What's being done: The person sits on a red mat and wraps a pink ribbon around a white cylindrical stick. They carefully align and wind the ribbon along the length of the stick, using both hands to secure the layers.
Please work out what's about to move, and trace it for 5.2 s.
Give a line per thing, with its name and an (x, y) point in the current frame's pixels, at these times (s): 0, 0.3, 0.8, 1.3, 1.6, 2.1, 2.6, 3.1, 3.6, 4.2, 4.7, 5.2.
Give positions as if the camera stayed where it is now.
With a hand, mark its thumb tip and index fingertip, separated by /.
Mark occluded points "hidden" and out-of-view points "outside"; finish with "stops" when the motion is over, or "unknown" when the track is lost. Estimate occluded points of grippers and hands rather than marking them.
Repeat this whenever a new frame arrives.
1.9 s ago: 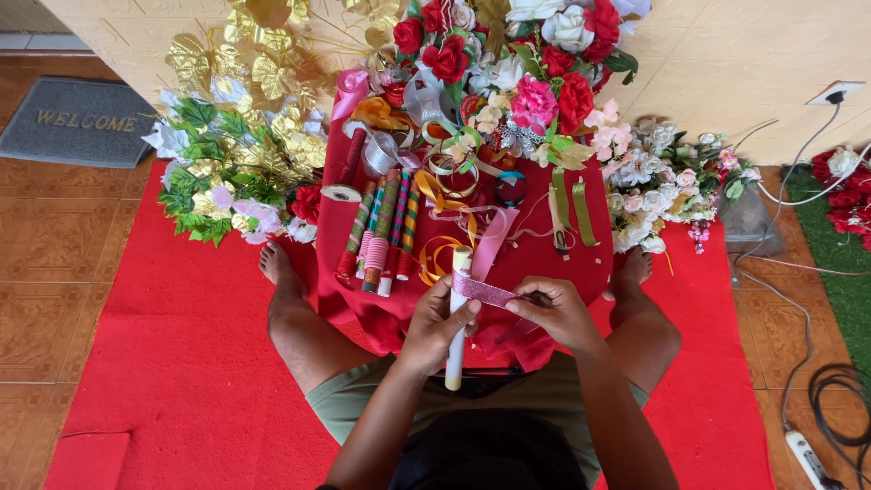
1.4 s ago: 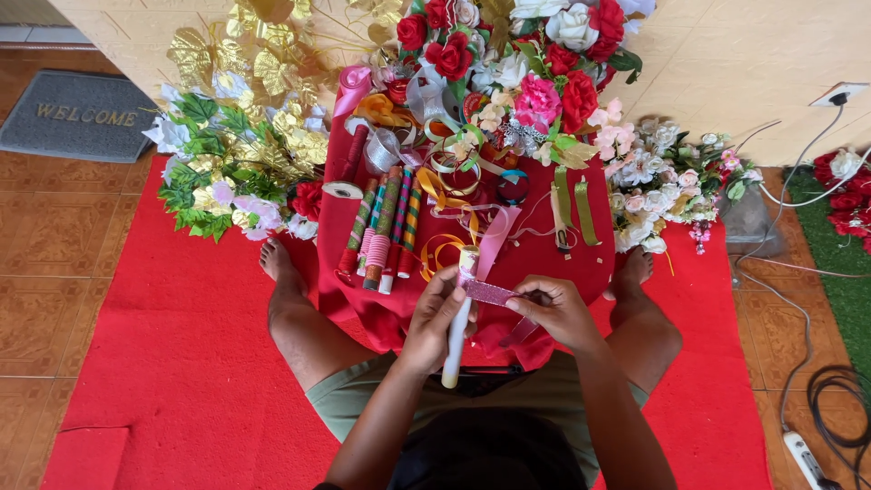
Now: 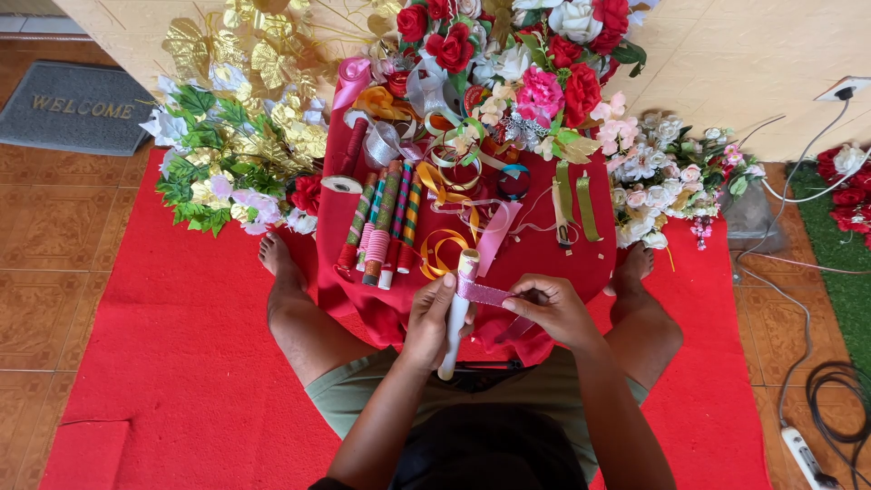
white cylindrical stick: (457, 314) (456, 311) (457, 309) (455, 309) (458, 307) (460, 302) (456, 302) (455, 304) (455, 303) (457, 302) stops
left hand: (453, 280)/(474, 274) (473, 293)/(462, 264) (460, 287)/(463, 274) (451, 278)/(463, 276) (471, 295)/(468, 274) (472, 290)/(468, 269) (456, 282)/(467, 275) (459, 286)/(463, 279) (456, 282)/(463, 279) (472, 295)/(468, 276) (457, 283)/(466, 269) (454, 280)/(462, 270)

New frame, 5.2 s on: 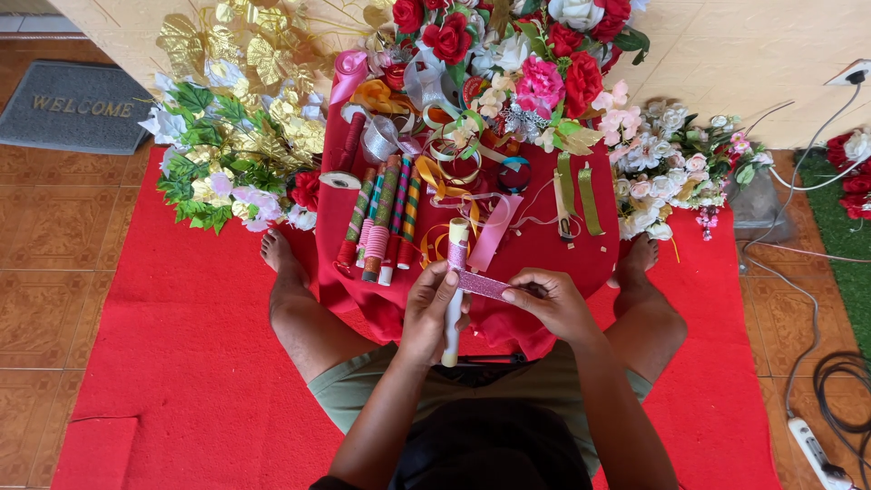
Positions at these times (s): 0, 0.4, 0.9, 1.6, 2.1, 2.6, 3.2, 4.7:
left hand: (453, 276)/(461, 266) (451, 275)/(460, 266) (441, 271)/(459, 273) (462, 285)/(467, 269) (450, 276)/(459, 277) (447, 276)/(457, 278) (466, 288)/(465, 267) (471, 294)/(472, 279)

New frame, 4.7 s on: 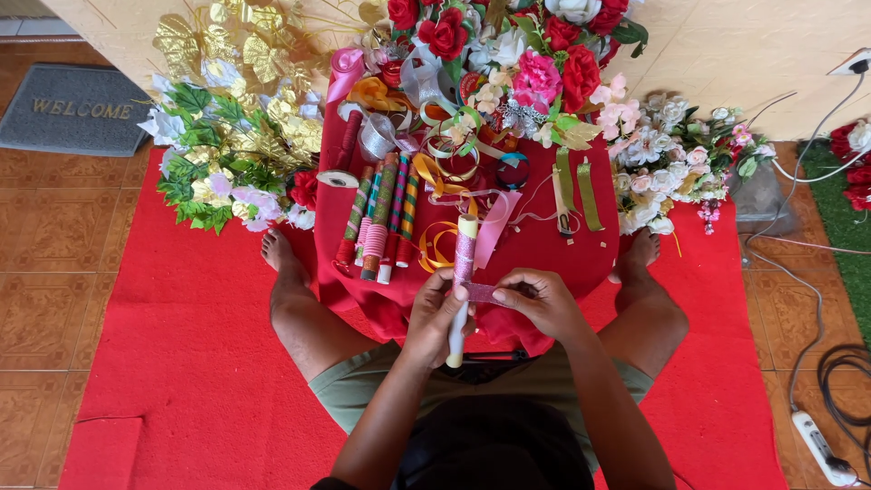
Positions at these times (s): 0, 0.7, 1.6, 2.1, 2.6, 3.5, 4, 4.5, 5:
white cylindrical stick: (461, 290) (466, 283) (468, 281) (475, 277) (480, 277) (470, 275) stops
left hand: (468, 291)/(470, 277) (474, 291)/(469, 275) (485, 296)/(473, 272) (485, 295)/(474, 271) (488, 297)/(479, 273) (472, 286)/(477, 271) (476, 292)/(469, 270) (472, 291)/(476, 270) (462, 284)/(470, 276)

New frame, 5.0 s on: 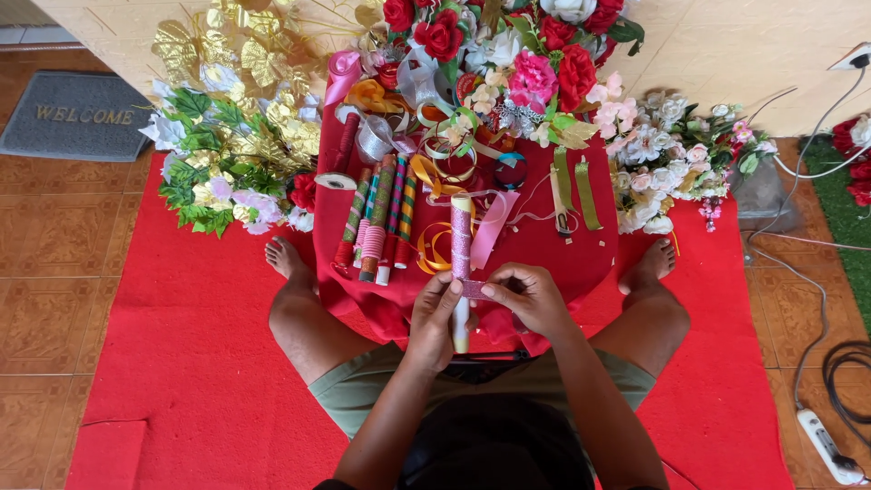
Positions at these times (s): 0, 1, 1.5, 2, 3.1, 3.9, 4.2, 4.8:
white cylindrical stick: (461, 274) (462, 273) (471, 268) (474, 268) (477, 266) (471, 255) (468, 237) (467, 168)
pink glitter ribbon: (465, 280) (464, 278) (471, 271) (474, 269) (477, 266) (471, 255) (470, 232) (466, 159)
left hand: (460, 284)/(468, 275) (477, 297)/(471, 274) (475, 292)/(469, 273) (479, 298)/(470, 276) (473, 293)/(474, 273) (468, 277)/(471, 263) (475, 259)/(473, 247) (475, 186)/(476, 177)
right hand: (480, 287)/(483, 289) (480, 285)/(481, 288) (480, 284)/(481, 288) (481, 285)/(483, 289) (481, 286)/(484, 290) (476, 275)/(479, 278) (477, 256)/(480, 257) (479, 185)/(476, 186)

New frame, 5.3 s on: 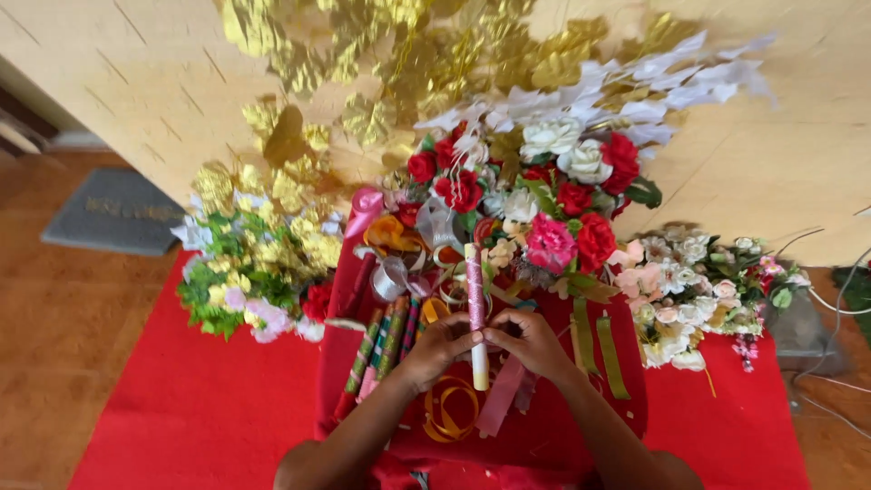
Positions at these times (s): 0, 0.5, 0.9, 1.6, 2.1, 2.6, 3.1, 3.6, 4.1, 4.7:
white cylindrical stick: (476, 317) (465, 315) (473, 315) (479, 346) (470, 336) (467, 330) (469, 329) (480, 341) stops
pink glitter ribbon: (476, 308) (466, 313) (475, 314) (474, 338) (466, 333) (465, 326) (468, 328) (479, 337) stops
left hand: (483, 333)/(486, 322) (475, 331)/(482, 322) (478, 328)/(486, 313) (488, 359)/(497, 341) (480, 336)/(490, 331) (469, 314)/(486, 329) (474, 318)/(486, 331) (484, 327)/(497, 339) (489, 334)/(504, 343) (483, 335)/(504, 339)
right hand: (482, 331)/(484, 337) (497, 331)/(499, 336) (503, 328)/(504, 330) (502, 341)/(506, 344) (495, 335)/(498, 336) (498, 331)/(500, 330) (503, 331)/(506, 329) (510, 334)/(513, 333) (515, 341)/(516, 339) (516, 344)/(518, 342)

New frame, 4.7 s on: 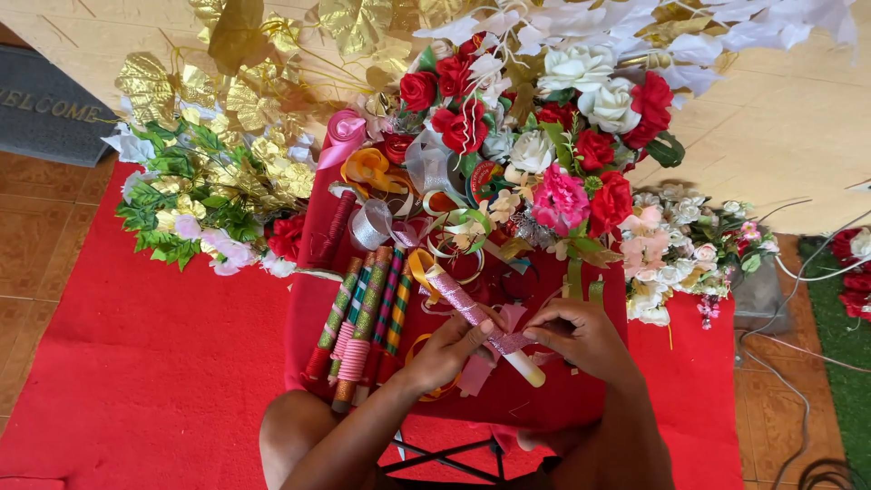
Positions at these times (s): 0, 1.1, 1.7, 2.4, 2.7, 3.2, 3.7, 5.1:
white cylindrical stick: (485, 325) (481, 320) (480, 321) (483, 324) (483, 324) (484, 324) (482, 324) (461, 302)
pink glitter ribbon: (483, 323) (479, 316) (475, 314) (476, 315) (476, 315) (475, 316) (474, 315) (450, 296)
left hand: (488, 321)/(508, 324) (484, 314)/(504, 320) (484, 315)/(504, 319) (500, 343)/(512, 329) (499, 342)/(510, 326) (496, 336)/(508, 324) (497, 337)/(507, 324) (473, 310)/(482, 300)
right hand: (524, 332)/(526, 330) (522, 321)/(525, 321) (513, 320)/(515, 319) (511, 319)/(513, 321) (512, 319)/(514, 320) (509, 322)/(512, 321) (507, 323)/(511, 322) (492, 319)/(487, 316)

